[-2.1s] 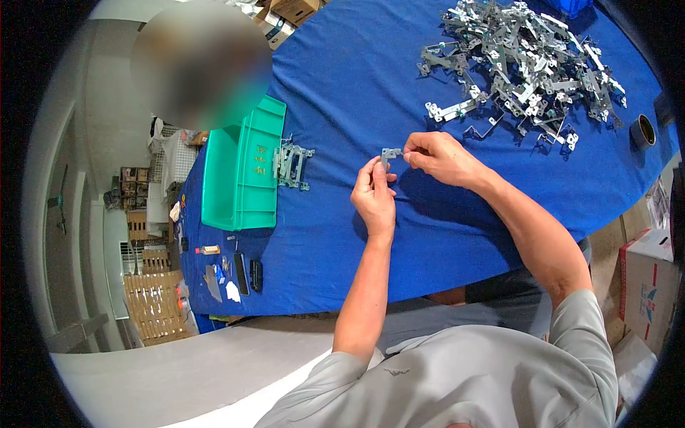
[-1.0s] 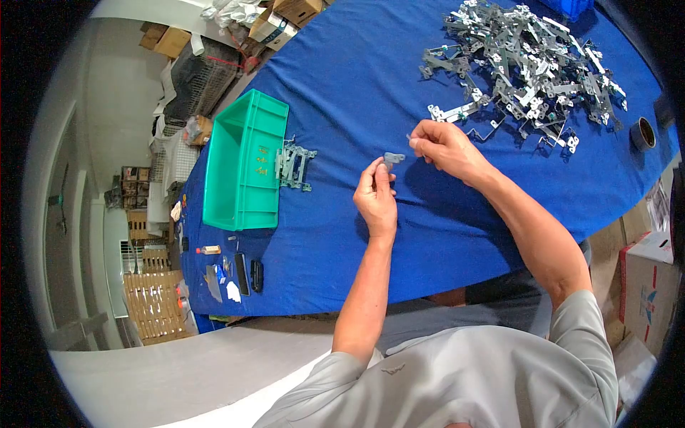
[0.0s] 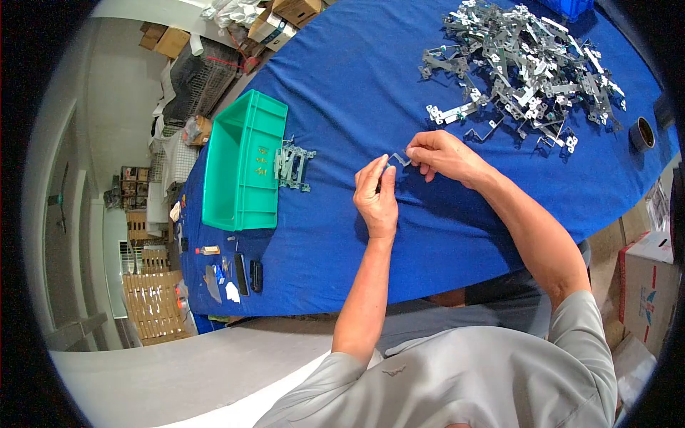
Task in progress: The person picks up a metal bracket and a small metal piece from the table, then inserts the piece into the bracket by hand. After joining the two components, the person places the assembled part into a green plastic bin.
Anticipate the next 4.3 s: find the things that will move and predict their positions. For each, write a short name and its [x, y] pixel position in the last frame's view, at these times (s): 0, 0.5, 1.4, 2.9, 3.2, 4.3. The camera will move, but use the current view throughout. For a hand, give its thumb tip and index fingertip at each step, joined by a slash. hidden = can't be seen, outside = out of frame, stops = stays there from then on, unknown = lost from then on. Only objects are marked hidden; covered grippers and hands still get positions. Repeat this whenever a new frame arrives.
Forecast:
small thin metal piece: [407, 151] [404, 144] [407, 151] [406, 155] [412, 131] [405, 157]

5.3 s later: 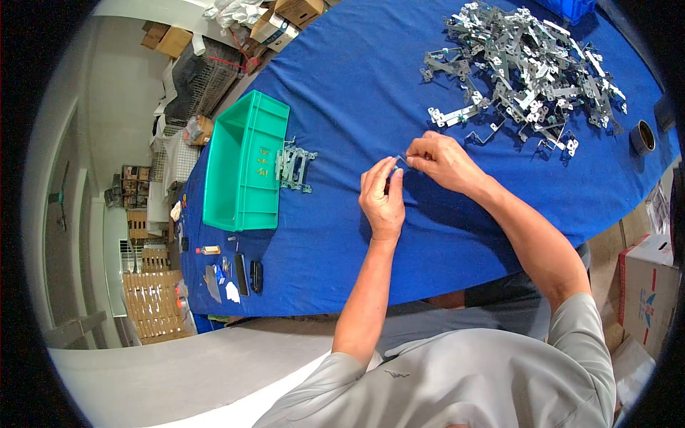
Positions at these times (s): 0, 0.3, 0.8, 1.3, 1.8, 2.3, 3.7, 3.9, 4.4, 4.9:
small thin metal piece: [404, 155] [402, 149] [403, 158] [408, 161] [408, 136] [405, 158] [404, 158] [409, 159] [406, 149] [401, 158]
left hand: [399, 170]/[393, 159] [384, 167]/[384, 161] [386, 168]/[385, 162] [394, 169]/[388, 160] [392, 170]/[389, 165] [388, 168]/[384, 162] [390, 168]/[386, 163] [394, 169]/[388, 161] [401, 169]/[396, 161] [386, 168]/[386, 162]

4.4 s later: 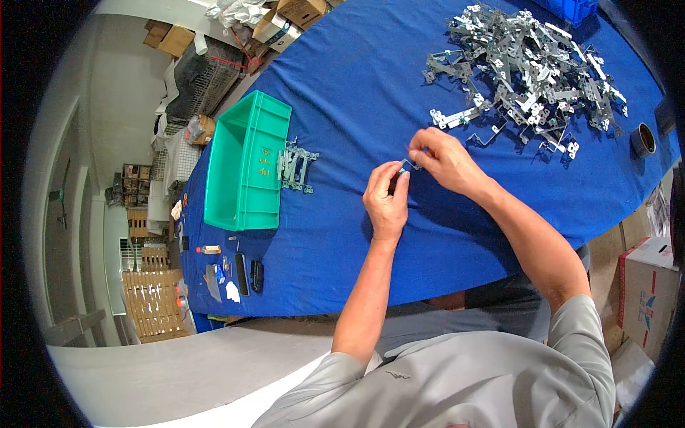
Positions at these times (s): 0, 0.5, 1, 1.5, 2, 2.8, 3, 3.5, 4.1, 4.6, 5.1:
left hand: [402, 170]/[398, 162] [388, 169]/[388, 164] [396, 171]/[390, 163] [386, 169]/[387, 163] [389, 169]/[388, 164] [400, 171]/[395, 164] [387, 169]/[386, 163] [391, 171]/[388, 165] [403, 172]/[397, 164] [387, 169]/[386, 164] [395, 171]/[389, 164]
right hand: [413, 151]/[416, 147] [409, 163]/[413, 166] [414, 162]/[419, 161] [412, 153]/[414, 158] [411, 163]/[416, 164] [413, 148]/[415, 146] [410, 159]/[412, 163] [412, 163]/[417, 163] [414, 162]/[419, 157] [409, 161]/[414, 164] [415, 163]/[420, 157]

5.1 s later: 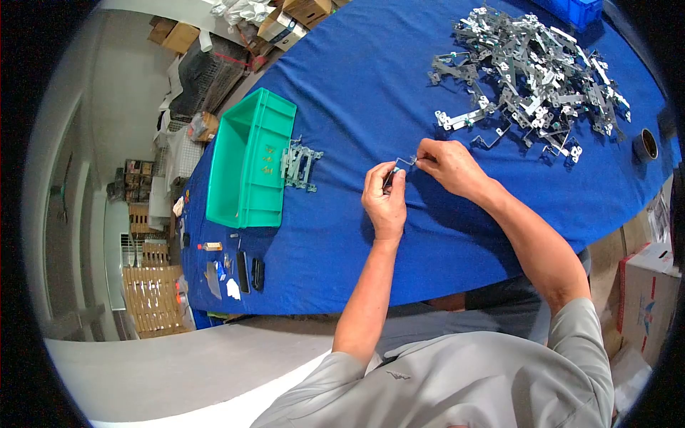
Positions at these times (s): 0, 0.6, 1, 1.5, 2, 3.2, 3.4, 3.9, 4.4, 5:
bent metal bracket: [397, 165] [409, 170] [301, 157] hidden hidden hidden hidden hidden hidden hidden
small thin metal piece: [414, 160] hidden hidden hidden hidden [408, 157] [411, 157] [412, 153] [411, 144] [412, 158]
bent metal bracket: [495, 142] [495, 142] [495, 142] [495, 142] [501, 117] [391, 165] [393, 164] [403, 163] [394, 163] [396, 162]
left hand: [399, 171]/[393, 164] [412, 176]/[406, 167] [302, 159]/[296, 150] [350, 130]/[342, 116] [497, 139]/[500, 131] [391, 166]/[391, 160] [390, 166]/[392, 155] [396, 169]/[397, 156] [391, 166]/[393, 155] [390, 167]/[392, 156]
right hand: [419, 164]/[424, 158] [423, 141]/[429, 140] [420, 153]/[424, 149] [415, 178]/[419, 171] [413, 188]/[410, 183] [414, 162]/[418, 162] [416, 162]/[422, 159] [416, 155]/[414, 159] [417, 151]/[418, 154] [418, 161]/[419, 158]

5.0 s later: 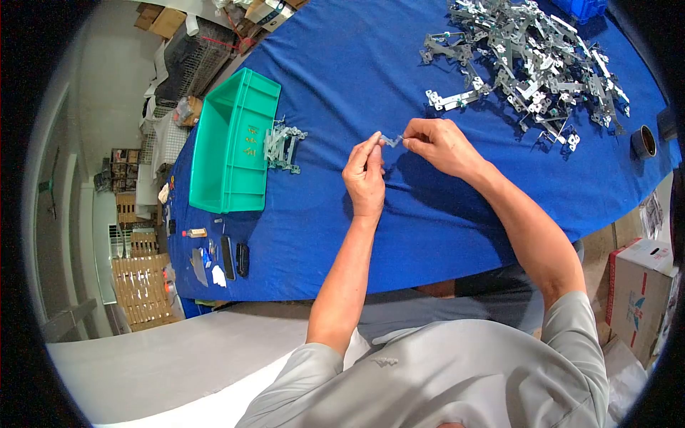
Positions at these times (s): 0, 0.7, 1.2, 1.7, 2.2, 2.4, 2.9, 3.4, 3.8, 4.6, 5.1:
small thin metal piece: [400, 138] [407, 116] [397, 140] [403, 138] [405, 119] [398, 137] [401, 137] [403, 137] [404, 139] [403, 140] [404, 134]
bent metal bracket: [383, 142] [392, 145] [381, 144] [387, 142] [396, 145] [381, 142] [384, 141] [391, 142] [398, 146] [386, 142] [398, 147]
left hand: [377, 148]/[379, 136] [381, 148]/[385, 139] [374, 147]/[376, 137] [380, 150]/[383, 139] [386, 150]/[390, 141] [375, 147]/[377, 136] [377, 148]/[378, 136] [383, 150]/[386, 138] [388, 150]/[393, 140] [378, 149]/[380, 138] [388, 152]/[392, 142]
right hand: [407, 141]/[408, 138] [406, 125]/[408, 131] [403, 143]/[409, 146] [406, 140]/[406, 144] [405, 127]/[407, 132] [402, 137]/[407, 143] [406, 142]/[410, 144] [411, 145]/[403, 141] [404, 140]/[406, 146] [408, 146]/[413, 148] [407, 139]/[409, 144]

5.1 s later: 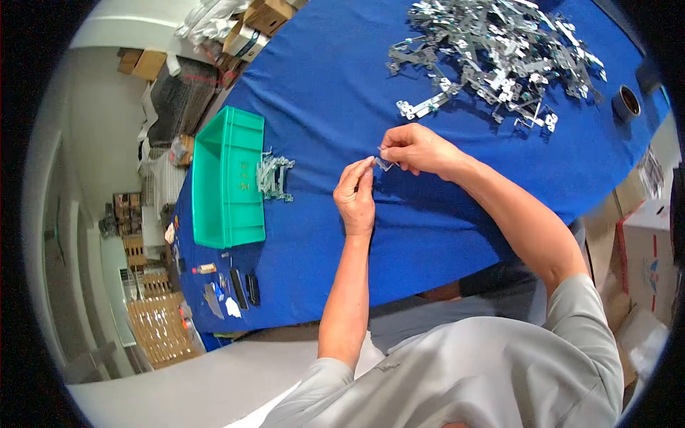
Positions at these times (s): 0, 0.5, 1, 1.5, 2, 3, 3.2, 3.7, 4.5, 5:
bent metal bracket: [378, 163] [362, 161] [365, 160] [372, 161] [363, 150] [370, 156] [377, 156] [367, 150] [367, 152] [360, 150]
left hand: [368, 169]/[371, 159] [355, 166]/[356, 155] [359, 168]/[359, 156] [364, 165]/[367, 155] [355, 157]/[358, 148] [362, 164]/[366, 155] [364, 161]/[368, 152] [359, 158]/[363, 149] [359, 162]/[361, 151] [353, 160]/[354, 148]
right hand: [383, 153]/[387, 158] [382, 158]/[387, 161] [387, 160]/[387, 157] [383, 154]/[385, 161] [378, 152]/[383, 157] [384, 150]/[385, 158] [382, 131]/[384, 137] [377, 154]/[383, 159] [379, 153]/[381, 151] [381, 143]/[384, 150]

